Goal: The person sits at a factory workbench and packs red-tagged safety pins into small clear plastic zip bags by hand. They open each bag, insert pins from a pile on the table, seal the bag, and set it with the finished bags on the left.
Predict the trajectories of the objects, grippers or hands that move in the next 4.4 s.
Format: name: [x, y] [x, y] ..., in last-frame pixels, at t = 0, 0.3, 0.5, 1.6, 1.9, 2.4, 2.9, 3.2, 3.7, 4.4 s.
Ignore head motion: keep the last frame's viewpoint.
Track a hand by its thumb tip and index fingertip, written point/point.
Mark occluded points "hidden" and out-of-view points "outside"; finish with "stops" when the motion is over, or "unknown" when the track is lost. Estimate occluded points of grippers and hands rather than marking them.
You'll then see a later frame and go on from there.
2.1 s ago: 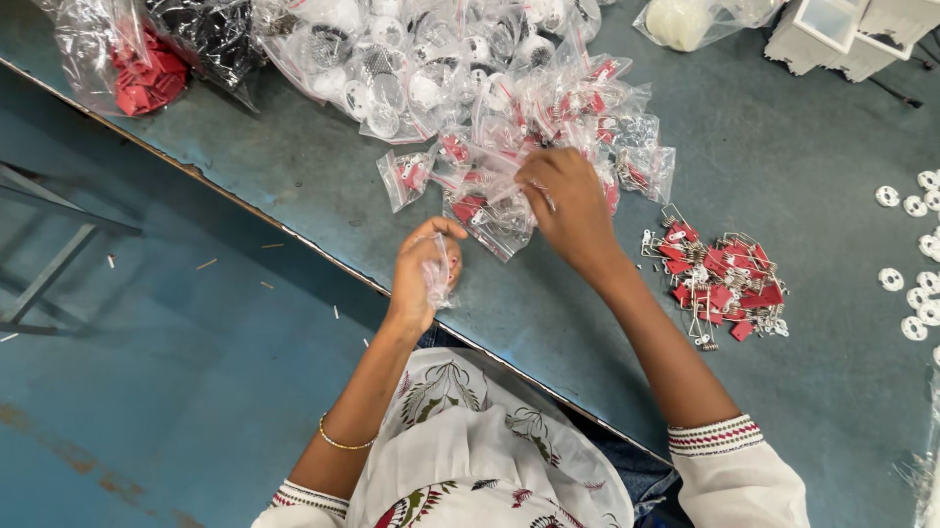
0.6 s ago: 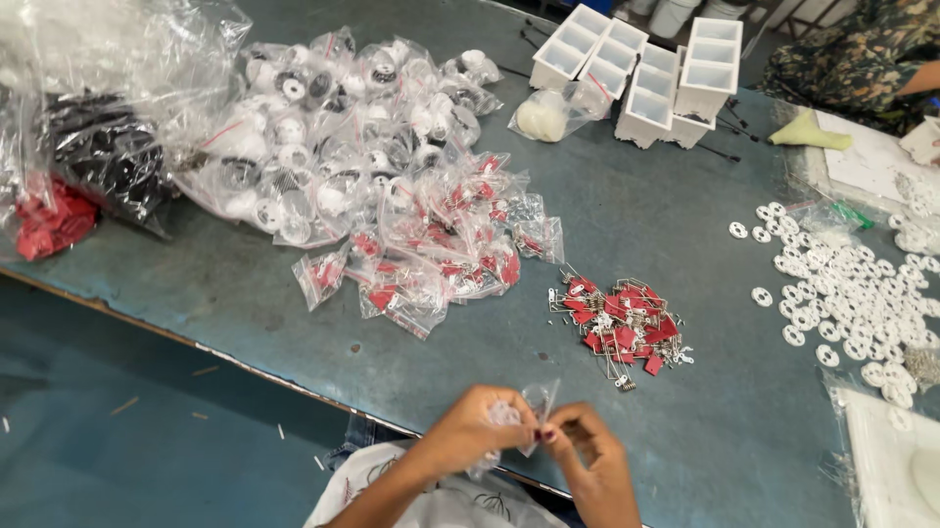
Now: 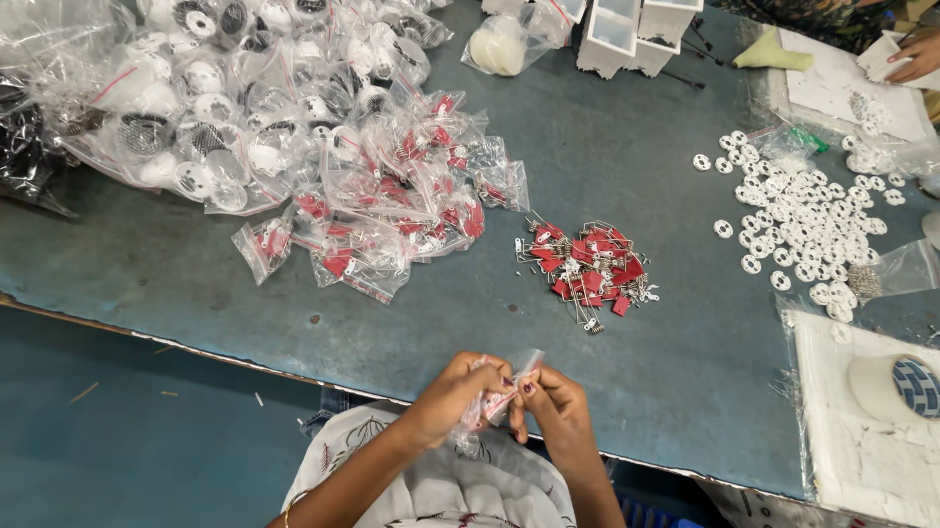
bunch of empty clear zip bags: [473, 418] [471, 422] [466, 416] [484, 412] [475, 398] [537, 311] [528, 264] stops
small zip bag of red clips: [513, 386] [520, 397] [512, 416] [523, 436] [511, 426] [581, 331] [585, 281] [611, 268] [621, 260] [622, 259]
left hand: [501, 380]/[497, 399] [509, 404]/[501, 419] [503, 421]/[503, 436] [511, 430]/[497, 415] [496, 399]/[499, 374] [574, 300]/[583, 280] [547, 265]/[558, 243] [543, 255]/[542, 230] [536, 261]/[536, 243] [537, 265]/[539, 248]
right hand: [529, 382]/[514, 398] [530, 391]/[525, 413] [527, 405]/[510, 420] [533, 427]/[538, 457] [545, 431]/[549, 447] [586, 335]/[547, 326] [629, 289]/[618, 290] [660, 271]/[646, 272] [669, 246]/[667, 249] [664, 251]/[662, 251]

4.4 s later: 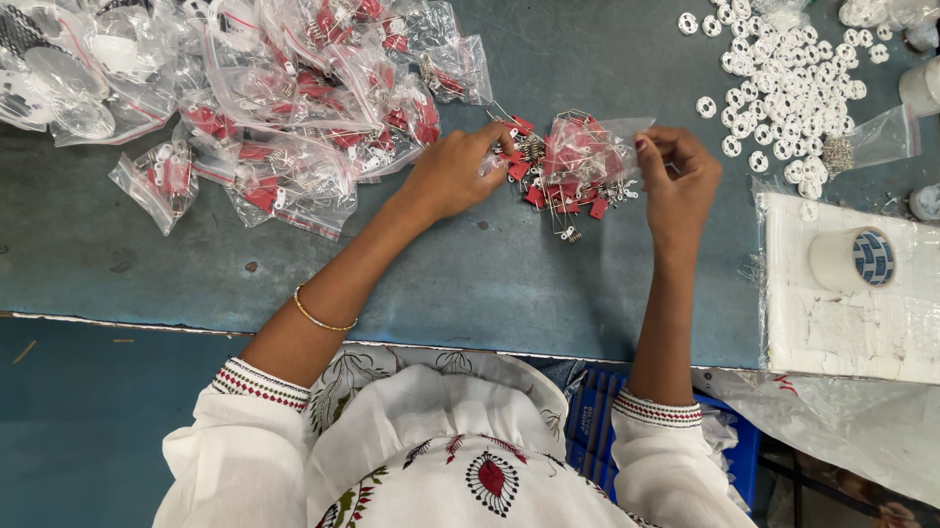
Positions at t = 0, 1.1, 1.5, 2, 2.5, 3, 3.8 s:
small zip bag of red clips: [596, 151] [639, 146] [630, 169] [682, 160] [661, 157] [544, 141] [499, 134]
left hand: [504, 167]/[504, 146] [510, 168]/[509, 155] [511, 172]/[511, 160] [508, 174]/[509, 160] [528, 155]/[529, 140] [530, 150]/[540, 151] [485, 120]/[486, 122]
right hand: [642, 139]/[640, 139] [682, 131]/[682, 130] [679, 150]/[681, 148] [735, 150]/[730, 149] [719, 156]/[732, 153] [575, 162]/[581, 152] [502, 163]/[494, 137]

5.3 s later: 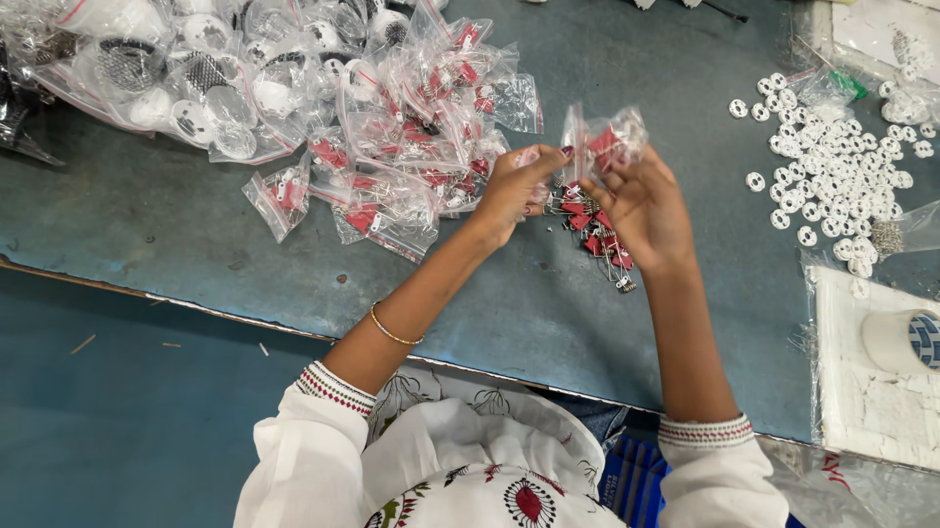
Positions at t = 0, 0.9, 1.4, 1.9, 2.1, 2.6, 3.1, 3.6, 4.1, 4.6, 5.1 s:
bunch of empty clear zip bags: [526, 161] [565, 213] [546, 205] [500, 291] [493, 314] [502, 341] [494, 322] [525, 292] [586, 242] [559, 203] [558, 210]
small zip bag of red clips: [605, 144] [608, 213] [608, 230] [542, 294] [532, 306] [540, 365] [532, 340] [558, 318] [601, 301] [648, 222] [645, 215]
left hand: [563, 156]/[561, 165] [588, 222]/[591, 211] [574, 223]/[568, 226] [536, 303]/[530, 310] [529, 331]/[512, 333] [529, 361]/[513, 368] [521, 347]/[498, 345] [543, 301]/[538, 278] [602, 257]/[628, 258] [573, 209]/[596, 179] [573, 218]/[594, 204]
right hand: [631, 161]/[620, 135] [611, 231]/[628, 224] [631, 261]/[635, 237] [543, 319]/[541, 317] [532, 327]/[526, 337] [551, 358]/[541, 374] [548, 341]/[545, 357] [565, 344]/[575, 331] [619, 295]/[577, 271] [689, 264]/[680, 251] [689, 234]/[688, 229]

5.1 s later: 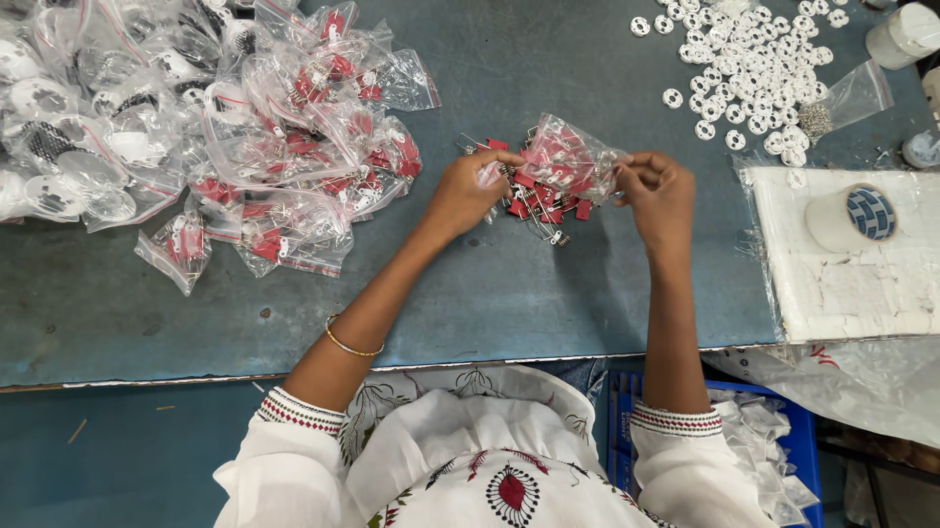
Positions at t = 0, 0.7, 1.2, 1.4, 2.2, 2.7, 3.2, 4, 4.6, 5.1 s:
bunch of empty clear zip bags: [488, 179] [493, 177] [499, 177] [502, 176] [367, 104] [345, 75] [525, 196] [514, 186] [529, 232] [528, 209]
small zip bag of red clips: [574, 160] [594, 153] [628, 140] [642, 133] [400, 104] hidden hidden hidden hidden hidden
small zip bag of red clips: [397, 153] [397, 153] [397, 153] [397, 153] [429, 135] [448, 126] [583, 153] [542, 211] [551, 270] [552, 237]
left hand: [504, 183]/[521, 163] [506, 180]/[517, 165] [510, 177]/[517, 166] [518, 177]/[521, 166] [370, 72]/[382, 69] [375, 68]/[365, 58] [560, 204]/[555, 213] [547, 209]/[544, 206] [556, 244]/[554, 250] [546, 225]/[540, 206]
right hand: [622, 168]/[621, 163] [641, 127]/[631, 108] [675, 92]/[672, 83] [708, 96]/[703, 89] [431, 148]/[432, 98] [477, 125]/[473, 129] [582, 188]/[586, 153] [605, 233]/[626, 221] [569, 253]/[558, 268] [590, 234]/[588, 244]

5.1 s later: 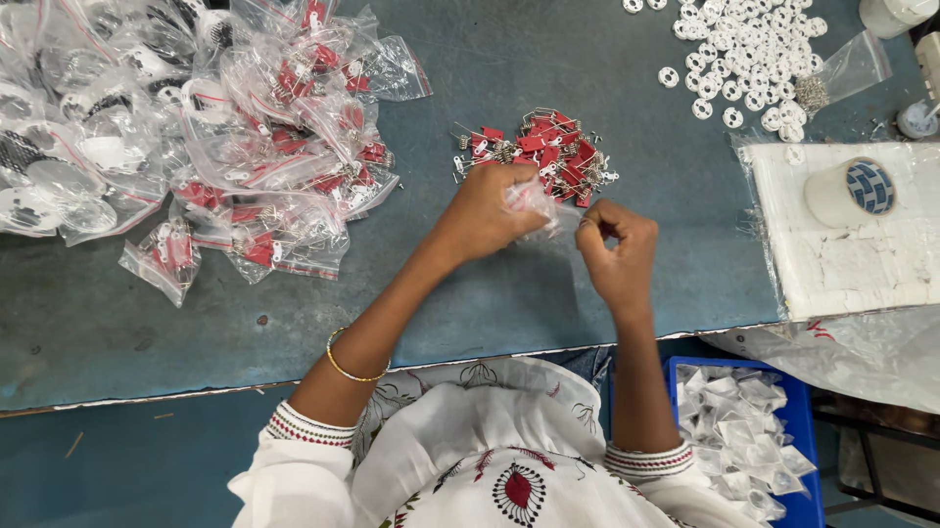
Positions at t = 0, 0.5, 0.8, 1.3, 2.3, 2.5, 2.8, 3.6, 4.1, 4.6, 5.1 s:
bunch of empty clear zip bags: [526, 198] [487, 175] [470, 159] [476, 152] [481, 158] [481, 158] [483, 157] [496, 159] [380, 97] [305, 100] [418, 221]
small zip bag of red clips: [552, 226] [511, 215] [503, 213] [575, 159] [592, 131] [596, 122] [606, 111] [590, 116] [419, 97] hidden hidden
small zip bag of red clips: [367, 188] [367, 188] [367, 188] [367, 188] [367, 188] [367, 188] [367, 188] [367, 188] [369, 170] [370, 151] [458, 237]
left hand: [545, 214]/[538, 195] [507, 189]/[510, 187] [485, 172]/[501, 166] [497, 145]/[496, 155] [501, 152]/[503, 159] [501, 152]/[504, 158] [504, 153]/[507, 158] [524, 148]/[528, 121] [401, 74]/[396, 71] [313, 67]/[304, 40] [435, 228]/[445, 208]
right hand: [590, 221]/[588, 231] [547, 208]/[501, 200] [550, 214]/[493, 208] [618, 176]/[606, 172] [642, 117]/[642, 109] [646, 109]/[643, 99] [654, 91]/[649, 81] [645, 105]/[643, 100] [438, 188]/[444, 142] [396, 157]/[391, 141] [470, 213]/[464, 203]

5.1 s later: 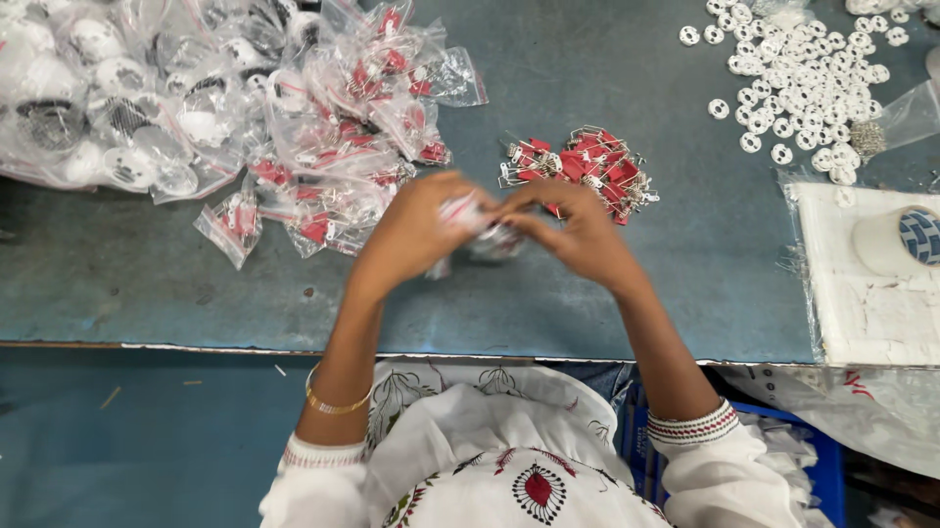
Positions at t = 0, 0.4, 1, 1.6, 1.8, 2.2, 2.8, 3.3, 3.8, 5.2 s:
bunch of empty clear zip bags: [460, 220] [350, 293] [423, 288] [472, 328] [466, 326] [474, 347] [472, 344] [454, 347] [472, 324] [398, 218]
small zip bag of red clips: [496, 238] [407, 271] [474, 261] [495, 289] [494, 313] [505, 336] [501, 340] [504, 353] [506, 329] [454, 231]
left hand: [475, 228]/[487, 210] [381, 288]/[389, 277] [458, 283]/[460, 279] [498, 322]/[500, 325] [493, 320]/[489, 332] [505, 339]/[498, 357] [507, 352]/[499, 350] [486, 339]/[472, 359] [488, 333]/[481, 319] [436, 210]/[416, 225]
right hand: [510, 217]/[506, 207] [450, 210]/[436, 193] [511, 265]/[506, 251] [505, 300]/[501, 308] [512, 302]/[504, 317] [518, 320]/[515, 335] [509, 326]/[502, 346] [541, 327]/[539, 353] [530, 335]/[539, 321] [537, 229]/[553, 196]

